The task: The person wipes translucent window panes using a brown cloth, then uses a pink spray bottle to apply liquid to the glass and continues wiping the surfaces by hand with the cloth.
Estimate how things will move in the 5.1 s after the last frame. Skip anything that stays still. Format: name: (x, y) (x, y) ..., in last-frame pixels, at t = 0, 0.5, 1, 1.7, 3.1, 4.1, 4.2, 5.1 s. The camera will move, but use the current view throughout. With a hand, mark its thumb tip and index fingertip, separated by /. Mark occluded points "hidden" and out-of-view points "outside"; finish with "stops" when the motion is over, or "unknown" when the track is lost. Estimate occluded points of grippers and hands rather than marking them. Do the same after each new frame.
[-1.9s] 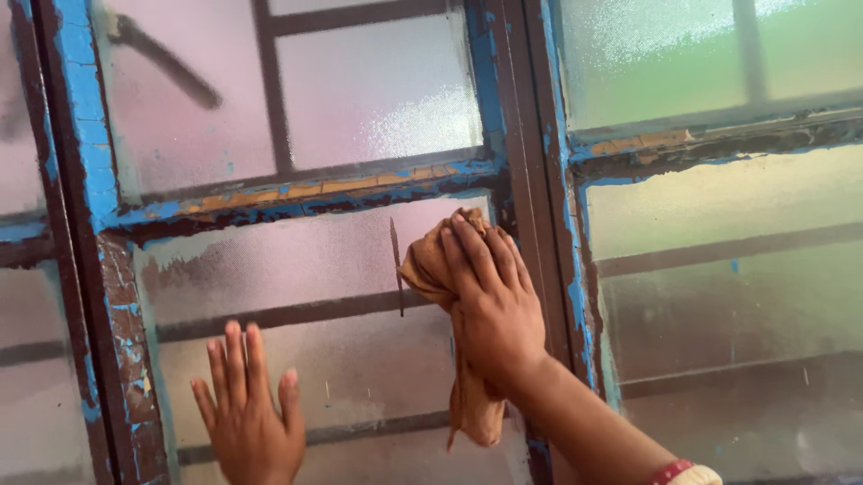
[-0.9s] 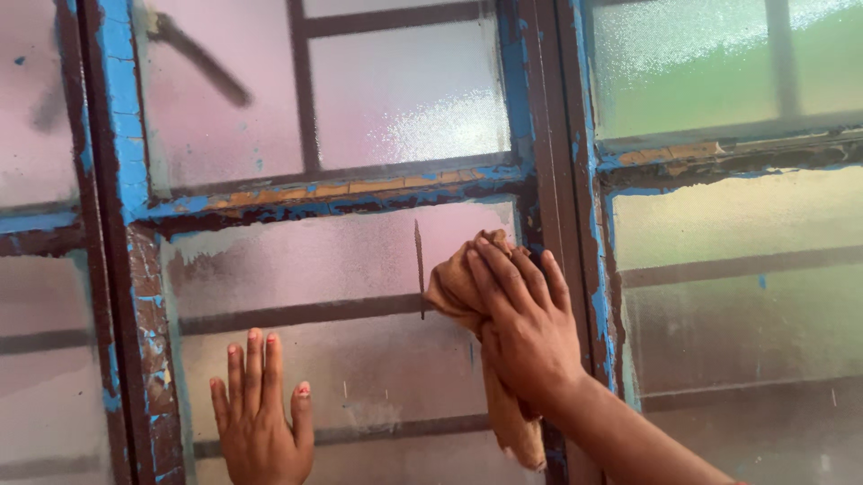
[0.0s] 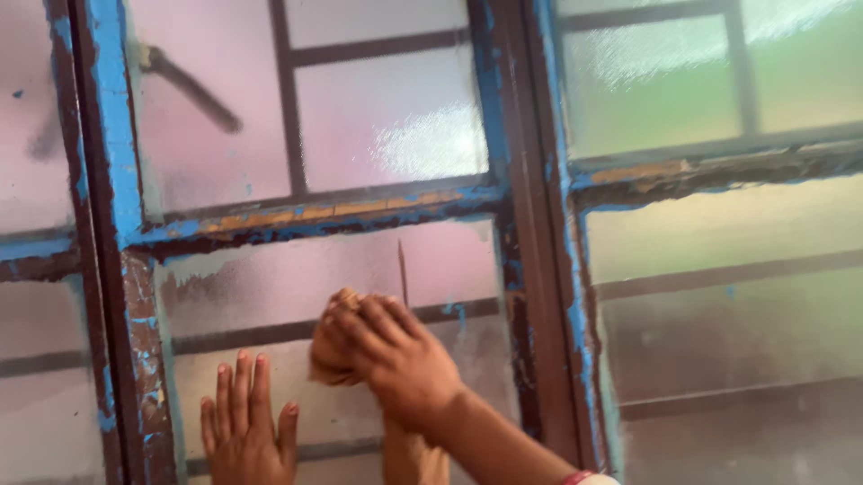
brown cloth: (353, 361) (482, 337) (527, 298) (519, 308) (516, 309) (513, 304) (496, 247) (311, 41)
left hand: (291, 403)/(258, 360) (429, 310)/(408, 258) (470, 294)/(439, 243) (472, 296)/(442, 245) (470, 300)/(446, 250) (469, 302)/(449, 253) (462, 293)/(440, 243) (250, 15)/outside
right hand: (370, 374)/(333, 320) (499, 345)/(465, 285) (554, 309)/(549, 240) (542, 328)/(531, 258) (545, 318)/(539, 258) (531, 314)/(514, 250) (504, 242)/(494, 184) (299, 2)/outside

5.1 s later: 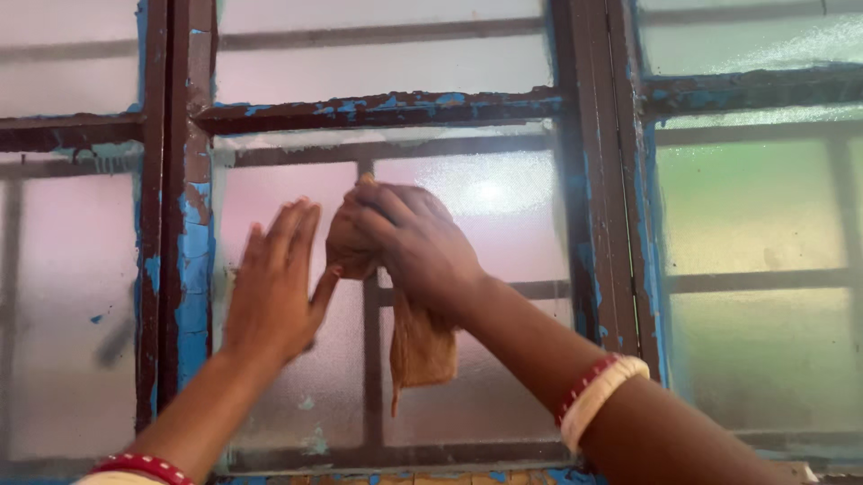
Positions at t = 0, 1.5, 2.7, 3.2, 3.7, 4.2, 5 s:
brown cloth: (398, 290) (414, 190) (448, 187) (240, 220) (458, 206) (272, 221) (419, 212)
left hand: (339, 266)/(311, 208) (270, 213)/(253, 156) (226, 197)/(196, 141) (232, 204)/(198, 145) (229, 203)/(198, 148) (225, 201)/(194, 145) (222, 221)/(184, 168)
right hand: (388, 245)/(356, 206) (432, 186)/(411, 141) (468, 179)/(458, 117) (222, 186)/(217, 133) (465, 197)/(456, 133) (270, 199)/(224, 132) (440, 216)/(409, 146)

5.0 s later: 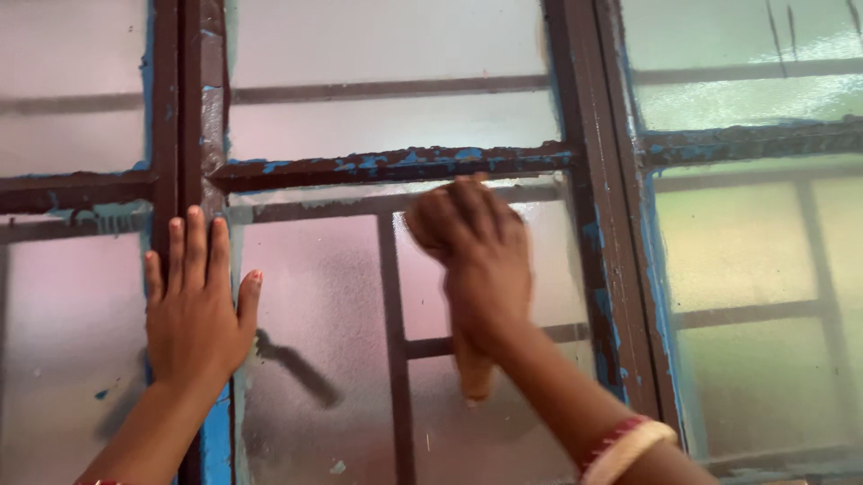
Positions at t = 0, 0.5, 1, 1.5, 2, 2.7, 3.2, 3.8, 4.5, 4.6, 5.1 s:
brown cloth: (452, 256) (275, 297) (225, 302) (152, 314) (157, 328) (214, 286) (201, 379) (205, 383) (183, 380) (186, 355) (171, 388)
left hand: (256, 274)/(215, 220) (241, 282)/(209, 221) (178, 295)/(157, 233) (129, 283)/(123, 235) (96, 290)/(77, 239) (98, 296)/(80, 247) (101, 297)/(81, 248) (99, 303)/(81, 251) (102, 323)/(87, 269) (104, 326)/(87, 269) (115, 360)/(86, 302)
right hand: (473, 259)/(441, 193) (237, 261)/(216, 206) (225, 269)/(198, 222) (133, 277)/(106, 227) (162, 293)/(123, 246) (198, 256)/(173, 229) (166, 375)/(111, 334) (174, 375)/(119, 335) (177, 352)/(175, 287) (178, 317)/(172, 256) (172, 358)/(144, 308)

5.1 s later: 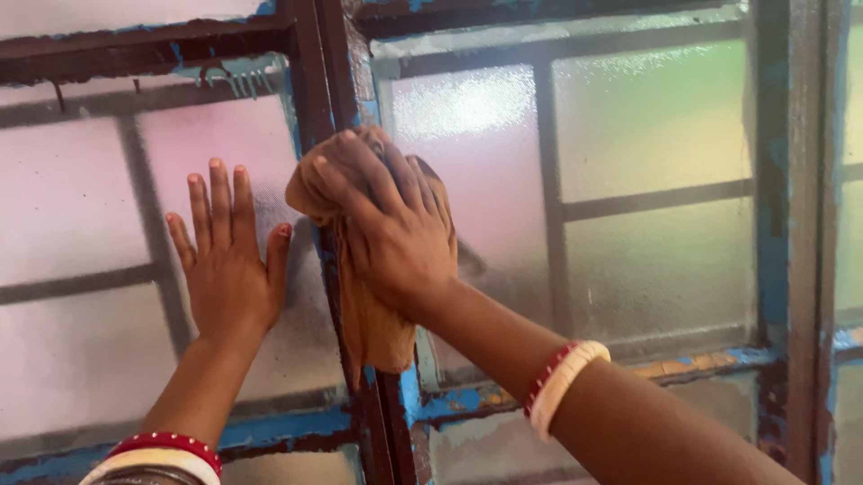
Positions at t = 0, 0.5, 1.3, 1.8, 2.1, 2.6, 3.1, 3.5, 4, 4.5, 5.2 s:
brown cloth: (357, 249) (342, 222) (351, 248) (347, 236) (345, 230) (367, 320) (359, 297) (328, 227) (359, 301) (376, 350) (391, 349)
left hand: (286, 229)/(238, 173) (282, 232)/(236, 176) (276, 257)/(240, 205) (276, 255)/(239, 203) (275, 259)/(239, 206) (273, 264)/(240, 211) (267, 299)/(238, 245) (267, 304)/(238, 251) stops
right hand: (350, 222)/(321, 169) (340, 181)/(318, 125) (345, 212)/(319, 164) (343, 191)/(320, 144) (340, 186)/(319, 136) (345, 292)/(300, 250) (335, 278)/(290, 237) (308, 196)/(270, 146) (317, 282)/(270, 239) (335, 349)/(277, 333) (350, 350)/(298, 327)

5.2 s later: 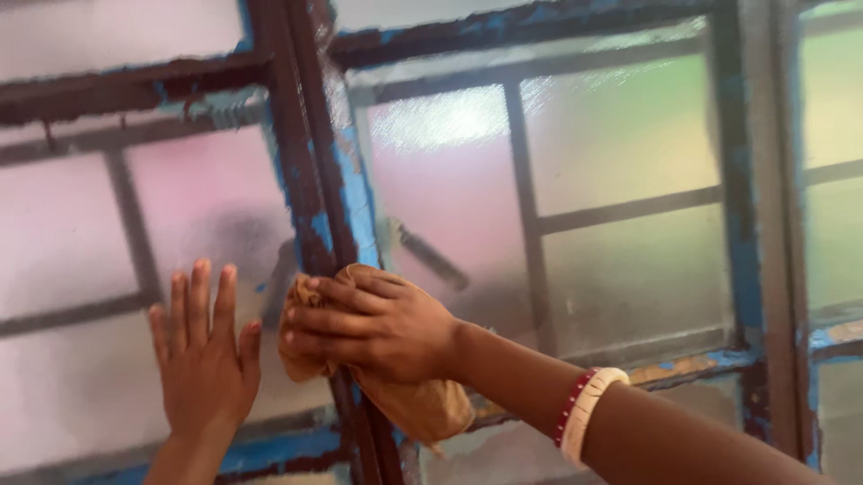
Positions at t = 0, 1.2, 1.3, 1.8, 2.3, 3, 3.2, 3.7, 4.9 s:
brown cloth: (378, 357) (412, 193) (431, 196) (618, 172) (437, 221) (622, 214) (488, 251) (475, 271) (573, 280)
left hand: (253, 322)/(225, 271) (362, 181)/(326, 119) (360, 182)/(325, 121) (375, 185)/(332, 126) (386, 220)/(343, 173) (399, 264)/(357, 212) (402, 266)/(361, 217) (396, 275)/(360, 226) (424, 337)/(385, 287)
right hand: (339, 359)/(287, 339) (395, 172)/(381, 119) (420, 175)/(408, 122) (625, 142)/(631, 90) (416, 214)/(393, 151) (625, 201)/(627, 146) (492, 243)/(470, 198) (474, 244)/(465, 195) (561, 261)/(564, 213)

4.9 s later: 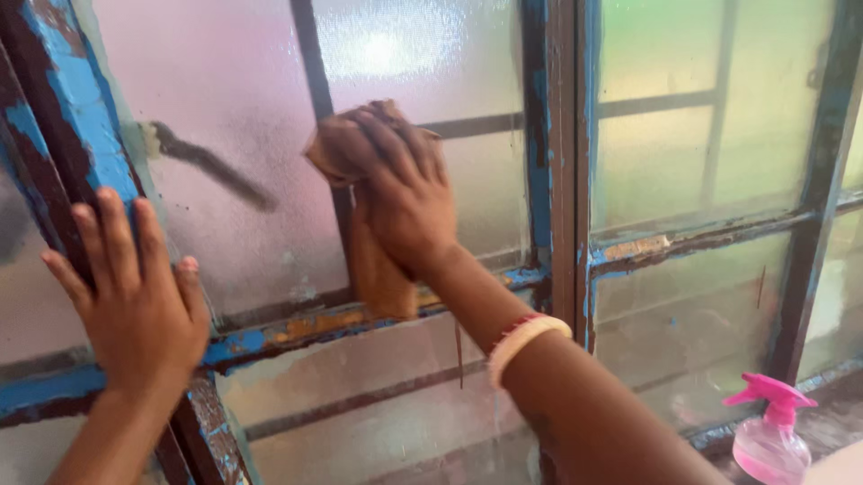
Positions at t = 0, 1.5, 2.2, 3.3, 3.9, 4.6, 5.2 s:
brown cloth: (367, 199) (457, 186) (576, 150) (661, 121) (688, 92) (758, 94) (773, 135)
left hand: (186, 259)/(139, 203) (381, 225)/(336, 171) (561, 159)/(546, 94) (626, 113)/(617, 59) (647, 114)/(644, 54) (682, 117)/(677, 66) (735, 150)/(718, 107)
right hand: (359, 180)/(349, 124) (462, 174)/(458, 110) (586, 112)/(587, 58) (653, 88)/(643, 58) (699, 64)/(706, 12) (764, 68)/(773, 21) (763, 113)/(772, 70)

